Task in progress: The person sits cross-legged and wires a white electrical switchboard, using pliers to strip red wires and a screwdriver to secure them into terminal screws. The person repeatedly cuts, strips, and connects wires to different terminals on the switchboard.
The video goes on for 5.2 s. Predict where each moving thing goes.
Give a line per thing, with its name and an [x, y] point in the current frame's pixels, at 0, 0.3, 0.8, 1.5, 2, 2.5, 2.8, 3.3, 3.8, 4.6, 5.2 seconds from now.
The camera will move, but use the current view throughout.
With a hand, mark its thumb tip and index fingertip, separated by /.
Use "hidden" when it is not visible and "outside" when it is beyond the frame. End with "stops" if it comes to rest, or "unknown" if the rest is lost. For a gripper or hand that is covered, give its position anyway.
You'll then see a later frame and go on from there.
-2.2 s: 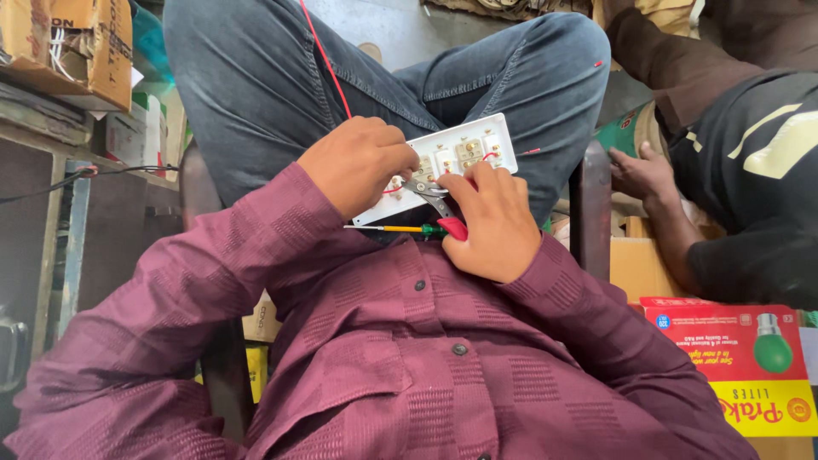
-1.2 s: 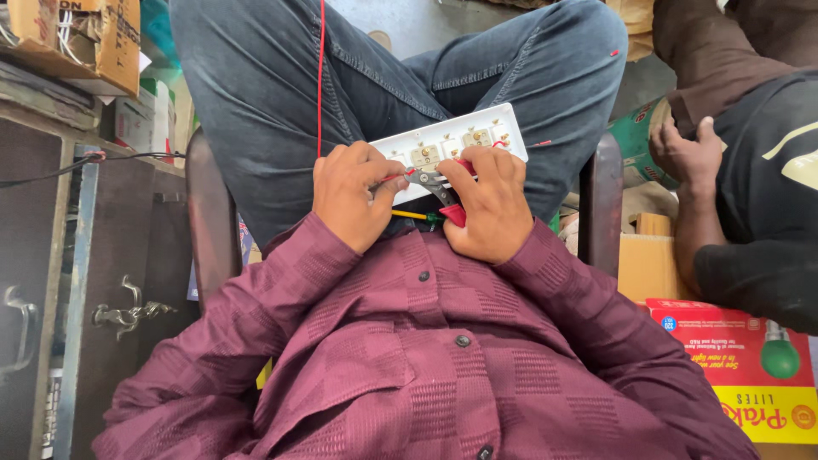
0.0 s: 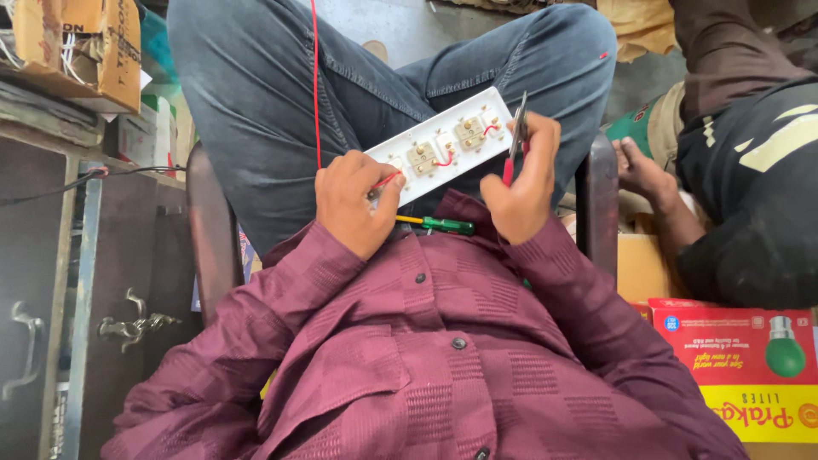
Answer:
red-handled wire stripper pliers: [515, 147] [471, 214] [494, 191] stops
long red wire: [317, 92] [316, 94] [295, 74] [279, 97] [272, 99] [273, 108] [278, 117] [280, 121] [285, 127] [292, 127] [286, 118]
left hand: [400, 184]/[396, 179] [387, 182]/[394, 157] [372, 182]/[383, 176] [376, 171]/[365, 186] [367, 195]/[366, 187] [396, 202]/[385, 179] [395, 190]/[389, 181] [384, 196]/[387, 183] [392, 199]/[390, 182] [398, 192]/[394, 181] [402, 189]/[395, 181]
right hand: [496, 175]/[513, 127] [465, 241]/[475, 182] [402, 189]/[398, 174] [377, 202]/[392, 197] [381, 201]/[395, 196] [404, 181]/[400, 173] [411, 175]/[408, 171] [402, 188]/[398, 178] [408, 186]/[410, 178] [414, 187]/[415, 176] [455, 215]/[451, 209]

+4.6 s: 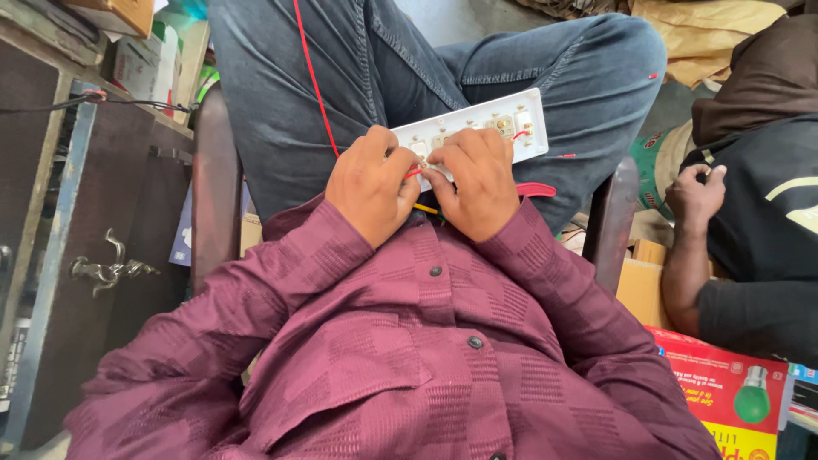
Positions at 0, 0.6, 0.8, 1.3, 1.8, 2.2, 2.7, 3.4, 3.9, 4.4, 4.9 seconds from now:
green-handled screwdriver: [429, 210] [438, 212] [438, 212] [521, 204] [500, 146] [492, 145] [491, 141] [461, 164] [452, 172] stops
long red wire: [314, 87] [310, 77] [304, 75] [304, 72] [309, 72] [309, 73] [309, 72] [311, 72] [311, 67] stops
left hand: [412, 176]/[410, 164] [416, 174]/[411, 164] [415, 171]/[411, 153] [420, 172]/[428, 152] [423, 171]/[434, 158] [423, 169]/[433, 157] [425, 169]/[431, 157] [423, 171]/[427, 161] stops
right hand: [428, 174]/[432, 163] [462, 209]/[460, 202] [464, 230]/[464, 215] [558, 211]/[556, 197] [539, 137]/[540, 126] [524, 139]/[527, 123] [526, 131]/[527, 118] [484, 185]/[484, 160] [457, 205]/[477, 182] [473, 204]/[474, 185] [475, 196]/[474, 182]

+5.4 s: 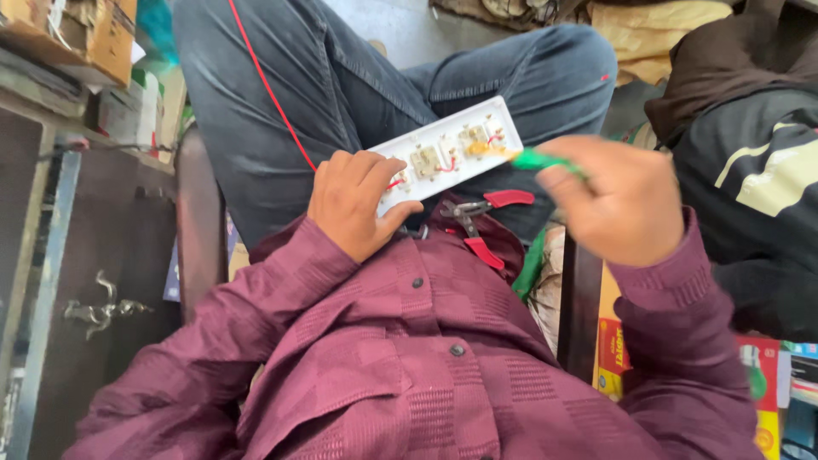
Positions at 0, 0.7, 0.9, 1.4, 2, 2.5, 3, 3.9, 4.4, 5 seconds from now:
red-handled wire stripper pliers: [478, 222] [478, 222] [491, 224] [526, 211] [506, 201] [470, 208] [503, 188] [494, 230] stops
green-handled screwdriver: [519, 157] [434, 227] [426, 227] stops
long red wire: [268, 92] [245, 82] [246, 69] [244, 69] [238, 55] [242, 48] [260, 53] [561, 65] [541, 55] [397, 15]
left hand: [409, 208]/[400, 170] [367, 203]/[375, 166] [379, 170]/[391, 164] [414, 193]/[427, 176] [413, 193]/[420, 181] [438, 202]/[409, 188] [422, 208]/[401, 212] [440, 187]/[446, 169] [440, 183]/[457, 151] [448, 181]/[452, 169]
right hand: [548, 171]/[548, 156] [464, 244]/[456, 222] [470, 245]/[463, 204] [497, 226]/[511, 179] [458, 220]/[457, 164] [441, 236]/[438, 190] [467, 225]/[463, 176] [446, 186]/[471, 184] [467, 168]/[488, 188] [477, 177]/[493, 182]

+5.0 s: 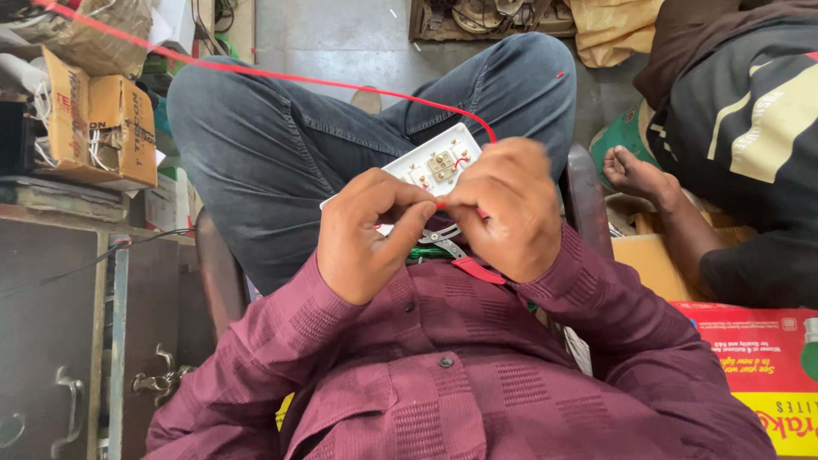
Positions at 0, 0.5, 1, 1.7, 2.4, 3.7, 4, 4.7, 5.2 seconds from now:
white electrical switchboard: [408, 185] [408, 185] [402, 188] [406, 205] [405, 204] [406, 200] [403, 193] stops
red-handled wire stripper pliers: [456, 248] [456, 248] [456, 248] [456, 248] [456, 248] [457, 242] [467, 229] stops
green-handled screwdriver: [417, 253] [417, 253] [417, 253] [417, 253] [417, 253] [417, 253] [417, 253] [432, 255] [492, 170]
long red wire: [345, 86] [308, 100] [297, 107] [303, 127] [302, 124] [303, 118] [300, 121] [292, 109] [305, 117]
left hand: [426, 210]/[427, 199] [443, 193]/[445, 172] [426, 186]/[417, 183] [433, 210]/[425, 206] [433, 219]/[431, 208] [440, 204]/[439, 196] [440, 195]/[438, 188] [440, 188]/[448, 159] [440, 190]/[446, 173]
right hand: [452, 201]/[461, 204] [456, 182]/[456, 175] [470, 175]/[476, 153] [446, 208]/[451, 201] [449, 207]/[448, 197] [469, 277]/[468, 254] [481, 261]/[484, 250] [452, 268]/[455, 253] [541, 157]/[533, 148]

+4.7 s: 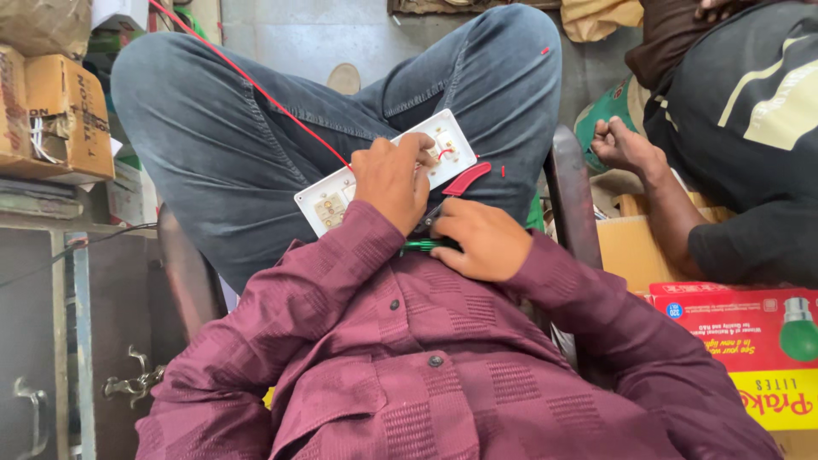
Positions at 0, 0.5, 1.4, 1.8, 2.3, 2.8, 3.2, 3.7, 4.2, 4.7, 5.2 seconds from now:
red-handled wire stripper pliers: [455, 199] [455, 199] [455, 199] [455, 199] [455, 199] [455, 199] [455, 199] [455, 215] [476, 204] [462, 183] [414, 218]
green-handled screwdriver: [417, 244] [480, 153] [464, 145] [454, 148] [457, 152] [448, 152] [465, 208] [398, 239] stops
long red wire: [259, 88] [275, 98] [283, 99] [281, 98] [279, 93] [275, 91] [262, 79] [254, 74] [187, 125] [158, 151] [186, 153]
left hand: [422, 172]/[430, 141] [423, 174]/[428, 156] [425, 171]/[434, 160] [423, 170]/[434, 162] [422, 172]/[431, 162] [424, 171]/[433, 163] [370, 177]/[380, 165] [364, 172]/[364, 167] [366, 215]/[366, 214] [374, 207]/[368, 200] [380, 202]/[371, 195]
right hand: [437, 255]/[439, 239] [528, 138]/[520, 128] [530, 130]/[497, 129] [495, 143]/[488, 130] [477, 157]/[473, 140] [465, 149]/[473, 140] [501, 206]/[500, 193] [478, 246]/[442, 187] [477, 231]/[480, 176] [471, 221]/[448, 177] [434, 254]/[414, 230]

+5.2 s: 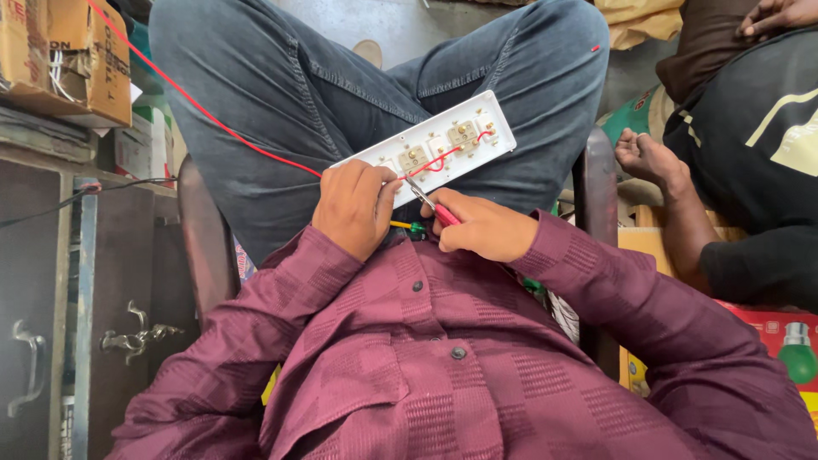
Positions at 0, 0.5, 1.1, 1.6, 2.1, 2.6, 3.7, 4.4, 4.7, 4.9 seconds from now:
red-handled wire stripper pliers: [435, 207] [426, 212] [466, 209] [469, 204] [451, 206] [506, 177] [505, 167] [484, 202] [462, 222] [478, 243]
long red wire: [204, 112] [180, 102] [275, 68] [220, 68] [254, 66] [204, 70] [269, 40] [291, 40] [286, 22] outside
left hand: [397, 187]/[390, 179] [391, 188]/[385, 182] [413, 192]/[420, 174] [414, 192]/[420, 181] [441, 202]/[412, 187] [396, 182]/[391, 173] [463, 144]/[464, 137] [455, 149]/[436, 121] [414, 127]/[438, 131] [476, 170]/[521, 135]
right hand: [445, 246]/[426, 220] [433, 235]/[422, 217] [466, 238]/[453, 166] [462, 233]/[457, 170] [451, 235]/[442, 193] [491, 224]/[476, 163] [498, 195]/[501, 142] [467, 230]/[481, 180] [450, 226]/[452, 190] [464, 184]/[463, 150]

